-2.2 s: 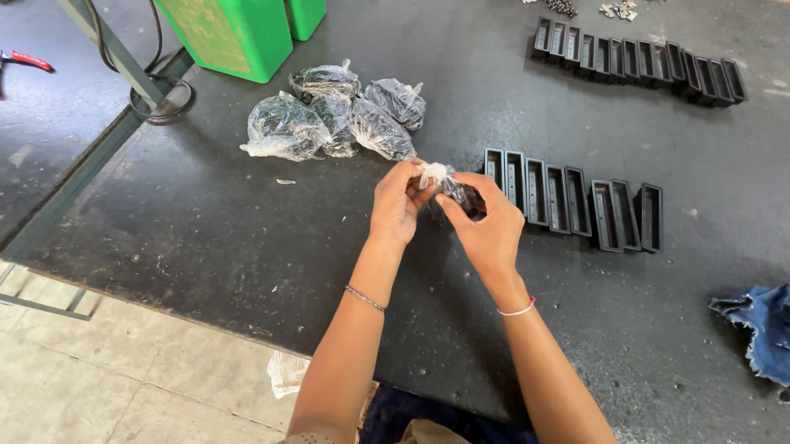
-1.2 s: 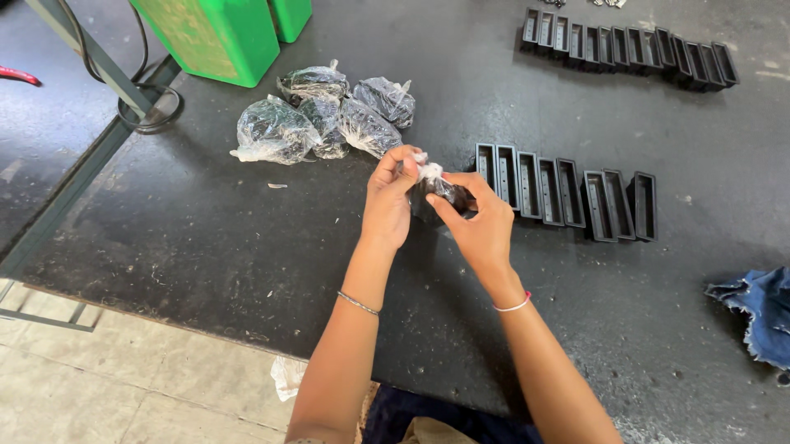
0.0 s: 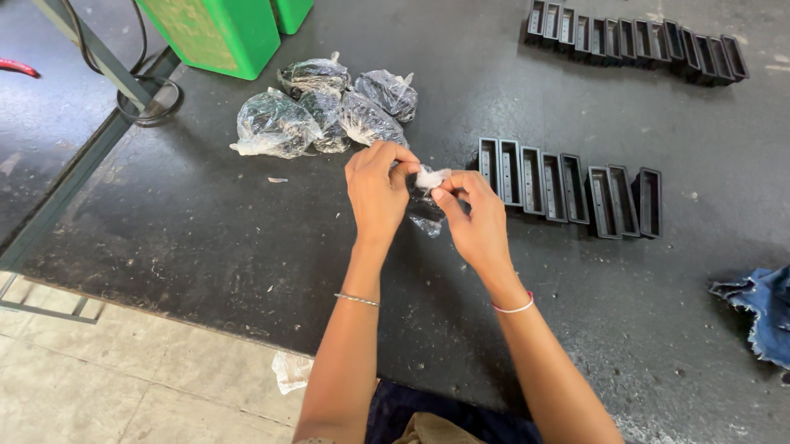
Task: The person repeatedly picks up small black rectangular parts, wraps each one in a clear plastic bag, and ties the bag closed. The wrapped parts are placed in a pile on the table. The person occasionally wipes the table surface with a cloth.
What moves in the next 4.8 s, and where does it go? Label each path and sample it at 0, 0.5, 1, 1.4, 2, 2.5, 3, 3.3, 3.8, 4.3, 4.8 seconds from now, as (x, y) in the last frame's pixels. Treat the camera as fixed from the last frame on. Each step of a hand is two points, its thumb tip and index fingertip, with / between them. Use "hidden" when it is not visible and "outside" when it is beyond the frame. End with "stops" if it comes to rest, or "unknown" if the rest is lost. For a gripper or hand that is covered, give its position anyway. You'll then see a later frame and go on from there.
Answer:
clear plastic bag of black parts: (427, 200) (405, 197) (427, 199) (429, 200) (433, 201) (428, 200) (422, 193) (412, 199) (430, 206) (439, 200) (389, 180)
left hand: (411, 162)/(408, 164) (379, 151)/(377, 154) (420, 185)/(422, 169) (421, 184)/(419, 177) (426, 186)/(424, 181) (418, 178)/(415, 171) (407, 159)/(401, 158) (409, 155)/(407, 156) (436, 169)/(429, 160) (432, 182)/(428, 177) (349, 144)/(346, 147)
right hand: (438, 193)/(445, 187) (416, 198)/(426, 196) (446, 189)/(452, 186) (443, 189)/(454, 183) (455, 192)/(455, 186) (456, 185)/(450, 180) (453, 190)/(453, 182) (438, 206)/(436, 188) (448, 194)/(450, 187) (456, 193)/(458, 185) (449, 190)/(453, 187)

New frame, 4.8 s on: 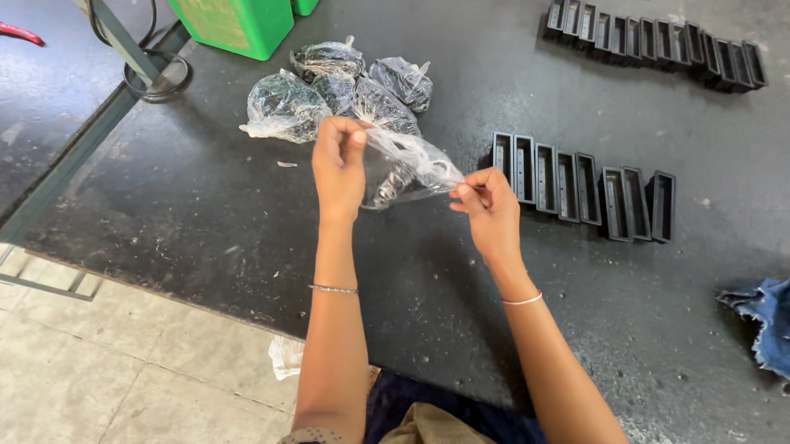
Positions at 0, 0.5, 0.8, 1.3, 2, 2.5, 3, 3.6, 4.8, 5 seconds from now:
clear plastic bag of black parts: (401, 170) (424, 188) (432, 203) (430, 206) (416, 199) (419, 201) (415, 195) (396, 169) (432, 185) (447, 188)
black rectangular plastic tray: hidden hidden hidden hidden hidden hidden hidden (495, 156) (682, 203) (682, 203)
left hand: (363, 132)/(360, 134) (416, 150)/(413, 152) (433, 170)/(427, 167) (434, 180)/(431, 174) (378, 151)/(371, 145) (389, 153)/(381, 160) (369, 139)/(376, 149) (334, 132)/(332, 140) (368, 136)/(365, 137) (388, 135)/(385, 138)
right hand: (462, 184)/(466, 181) (455, 193)/(448, 177) (454, 202)/(449, 179) (444, 198)/(441, 192) (453, 210)/(451, 181) (430, 226)/(442, 200) (429, 225)/(440, 194) (506, 184)/(513, 163) (710, 196)/(714, 200) (579, 188)/(572, 182)

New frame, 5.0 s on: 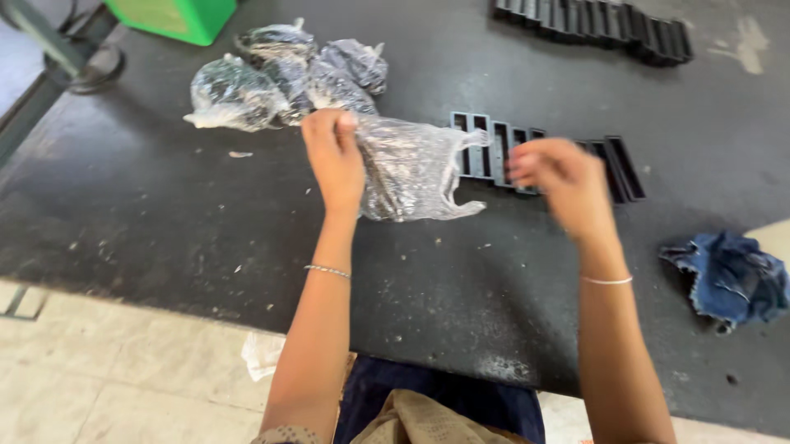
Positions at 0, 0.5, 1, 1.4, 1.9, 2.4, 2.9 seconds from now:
clear plastic bag of black parts: (410, 169) (420, 177) (420, 184) (411, 172) (350, 151) (413, 172) (418, 180)
black rectangular plastic tray: hidden hidden hidden hidden (621, 138) (648, 168) (646, 170)
left hand: (347, 118)/(344, 121) (378, 132)/(383, 138) (378, 131)/(374, 133) (371, 123)/(368, 124) (284, 118)/(283, 122) (356, 121)/(352, 129) (389, 121)/(388, 123)
right hand: (534, 160)/(528, 156) (411, 197)/(419, 157) (416, 211)/(426, 186) (416, 210)/(428, 193) (630, 162)/(631, 157) (643, 172)/(660, 158) (445, 197)/(453, 157)

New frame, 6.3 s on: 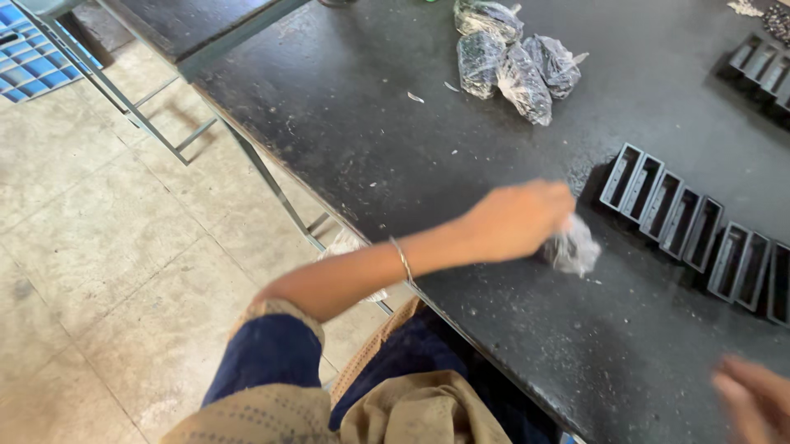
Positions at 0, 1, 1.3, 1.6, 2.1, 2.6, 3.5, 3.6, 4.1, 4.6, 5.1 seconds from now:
knotted plastic bag of black parts: (569, 243) (532, 246) stops
small plastic scrap: (415, 97) (415, 97) (415, 97) (415, 97) (422, 94) (413, 72) (256, 220) (257, 222) hidden hidden hidden
thin plastic scrap: (451, 86) (451, 86) (442, 81) (434, 77) hidden hidden hidden hidden hidden hidden hidden
left hand: (564, 225)/(562, 215) (445, 73)/(451, 68) (455, 80)/(457, 82) (422, 78)/(431, 73) (416, 92)/(414, 94) (406, 72)/(405, 72) (263, 221)/(267, 217) (264, 223)/(267, 219) (309, 190)/(311, 199) (271, 190)/(264, 182) (287, 123)/(284, 108)
right hand: (690, 372)/(736, 346) (579, 255)/(579, 243) (579, 254)/(579, 244) (582, 255)/(582, 246) (580, 256)/(579, 246) (583, 254)/(581, 247) (600, 259)/(594, 253) (598, 259)/(593, 253) (598, 258)/(591, 253) (593, 254)/(583, 250) (586, 254)/(580, 251)

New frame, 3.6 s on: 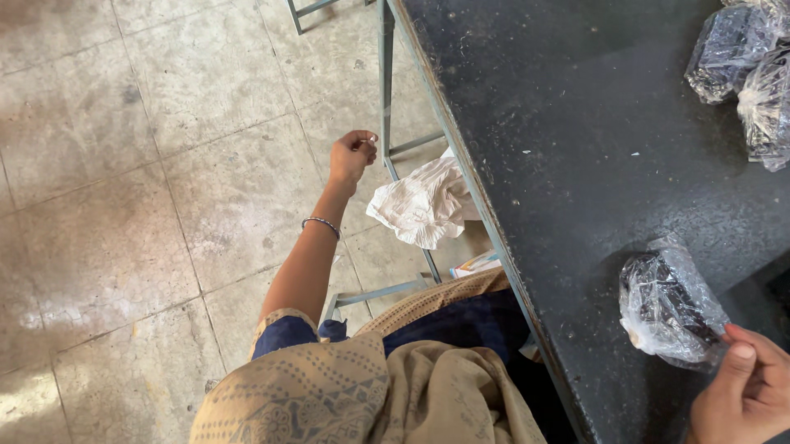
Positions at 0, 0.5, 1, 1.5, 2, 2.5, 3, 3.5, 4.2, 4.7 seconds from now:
left hand: (373, 140)/(378, 136) (428, 124)/(425, 133) (394, 108)/(390, 97) (475, 53)/(484, 34) (601, 163)/(633, 161) (470, 147)/(515, 157) (449, 132)/(465, 123) (483, 171)/(498, 165) (484, 161)/(485, 166) (395, 121)/(398, 121)
right hand: (736, 357)/(730, 346) (737, 357)/(729, 346) (736, 351)/(724, 340) (737, 353)/(729, 344) (743, 358)/(737, 349) stops

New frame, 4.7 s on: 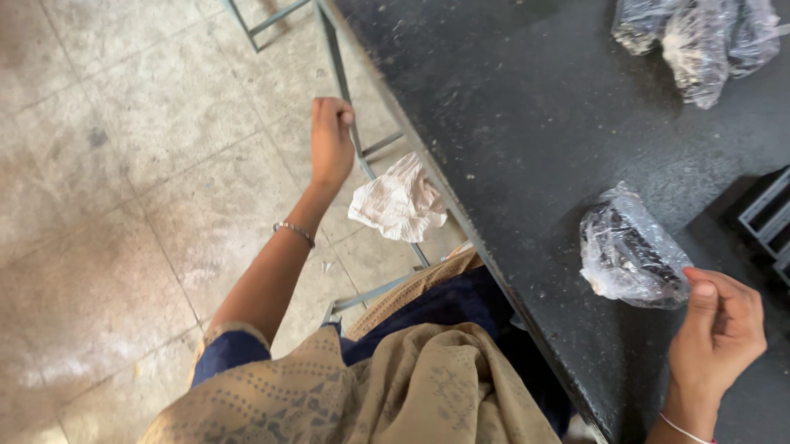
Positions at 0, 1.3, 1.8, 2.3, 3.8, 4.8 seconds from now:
knotted plastic bag of black parts: (632, 249) (632, 249) (632, 249) (632, 249) (707, 217) (676, 242)
left hand: (344, 113)/(347, 113) (358, 62)/(349, 59) unknown
right hand: (703, 282)/(692, 280) (749, 304)/(730, 295) unknown

